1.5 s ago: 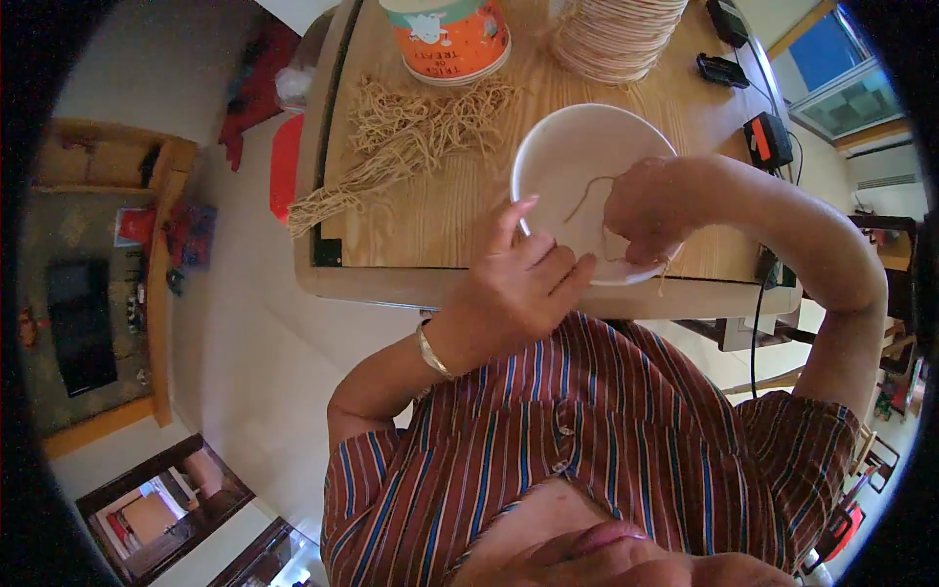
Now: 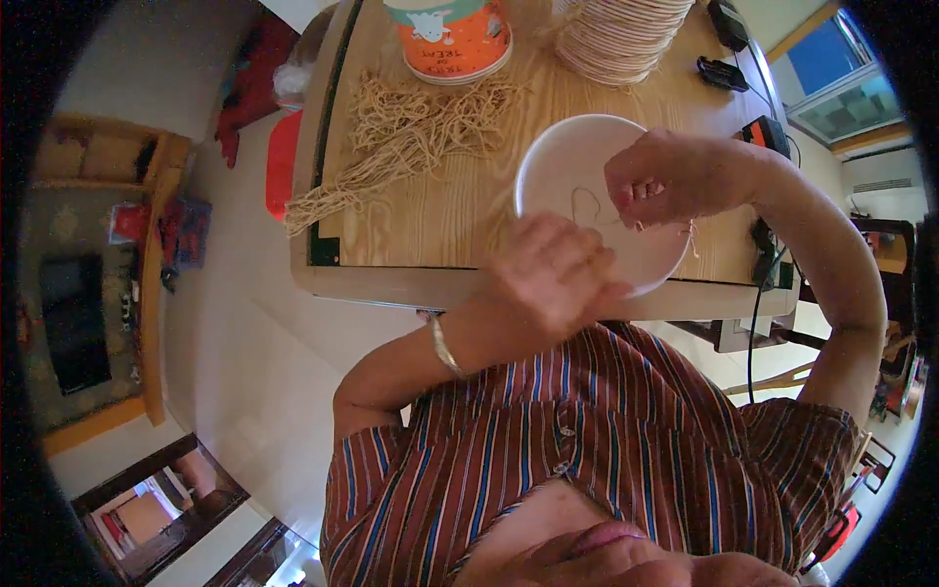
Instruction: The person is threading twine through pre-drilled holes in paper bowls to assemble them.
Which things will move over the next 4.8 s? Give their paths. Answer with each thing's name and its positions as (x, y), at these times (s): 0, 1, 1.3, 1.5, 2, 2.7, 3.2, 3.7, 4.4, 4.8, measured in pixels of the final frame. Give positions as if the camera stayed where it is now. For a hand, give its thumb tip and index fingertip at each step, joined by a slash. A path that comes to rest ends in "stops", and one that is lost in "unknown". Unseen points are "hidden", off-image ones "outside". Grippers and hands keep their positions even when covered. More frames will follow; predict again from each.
strand of tan twine: (593, 195) (606, 204) (580, 173) (550, 157) (566, 149) (571, 131) (570, 147) (565, 143) (568, 156) (560, 159)
left hand: (609, 289)/(606, 262) (593, 216)/(592, 198) (535, 168)/(537, 157) (425, 136)/(434, 119) (531, 161)/(532, 138) (539, 140)/(537, 124) (546, 150)/(548, 135) (538, 155)/(542, 137) (567, 152)/(543, 161) (542, 157)/(538, 154)
right hand: (639, 218)/(639, 218) (628, 217)/(629, 220) (622, 213)/(612, 216) (634, 206)/(622, 200) (594, 138)/(551, 97) (577, 144)/(572, 129) (574, 171)/(551, 140) (571, 158)/(572, 161) (569, 172)/(566, 168) (567, 168)/(570, 159)

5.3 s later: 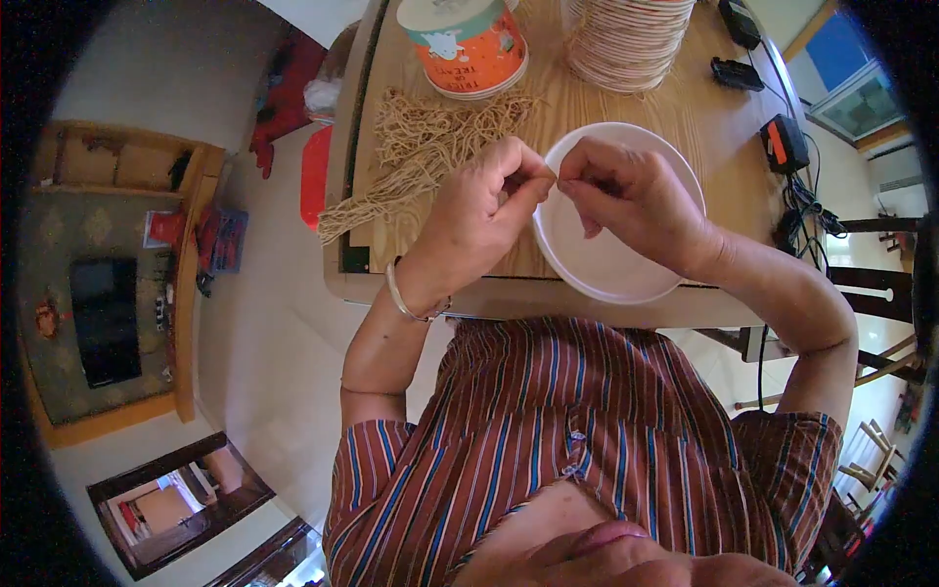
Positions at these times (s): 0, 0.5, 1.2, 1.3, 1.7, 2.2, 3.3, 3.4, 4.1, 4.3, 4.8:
strand of tan twine: (558, 181) (566, 206) (576, 222) (576, 221) (576, 220) (575, 220) (545, 199) stops
left hand: (540, 182)/(540, 182) (506, 176)/(515, 163) (524, 202)/(531, 183) (525, 201)/(532, 183) (528, 203)/(533, 187) (529, 202)/(534, 185) (530, 201)/(527, 185) (530, 201)/(528, 184) (529, 208)/(529, 193) (518, 194)/(515, 186) (518, 175)/(524, 167)
right hand: (566, 192)/(569, 191) (566, 198)/(565, 207) stops

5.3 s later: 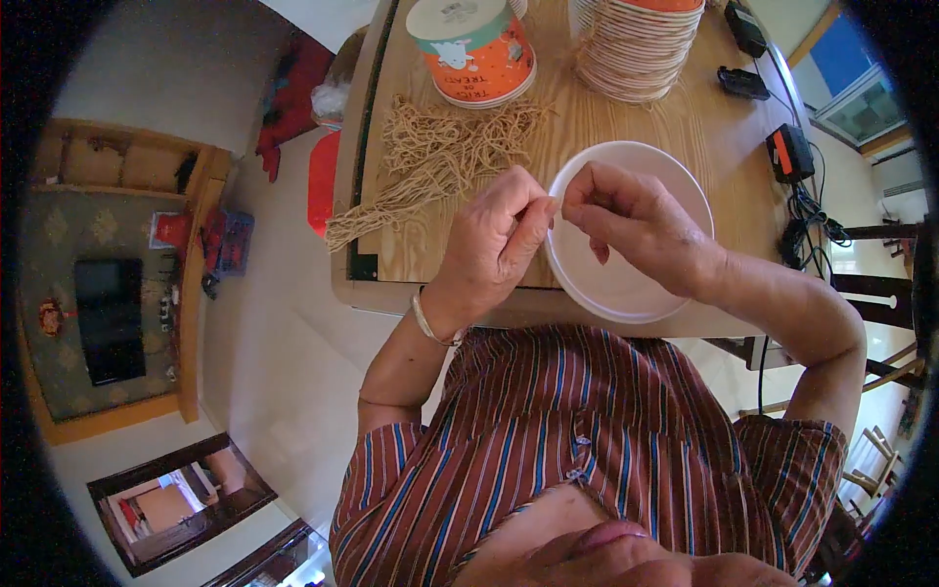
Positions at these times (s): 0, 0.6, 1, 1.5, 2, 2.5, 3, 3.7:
strand of tan twine: (559, 205) (561, 209) (572, 218) (568, 222) (568, 222) (565, 219) (559, 218) (523, 208)
left hand: (555, 205)/(540, 214) (543, 214)/(544, 205) (531, 216)/(531, 201) (538, 227)/(535, 208) unknown
right hand: (566, 219)/(567, 217) (573, 217)/(570, 222) (574, 222)/(576, 229) (570, 228)/(573, 233) (572, 230)/(574, 237) (568, 225)/(571, 233) (560, 223)/(562, 230) (570, 231)/(573, 234)

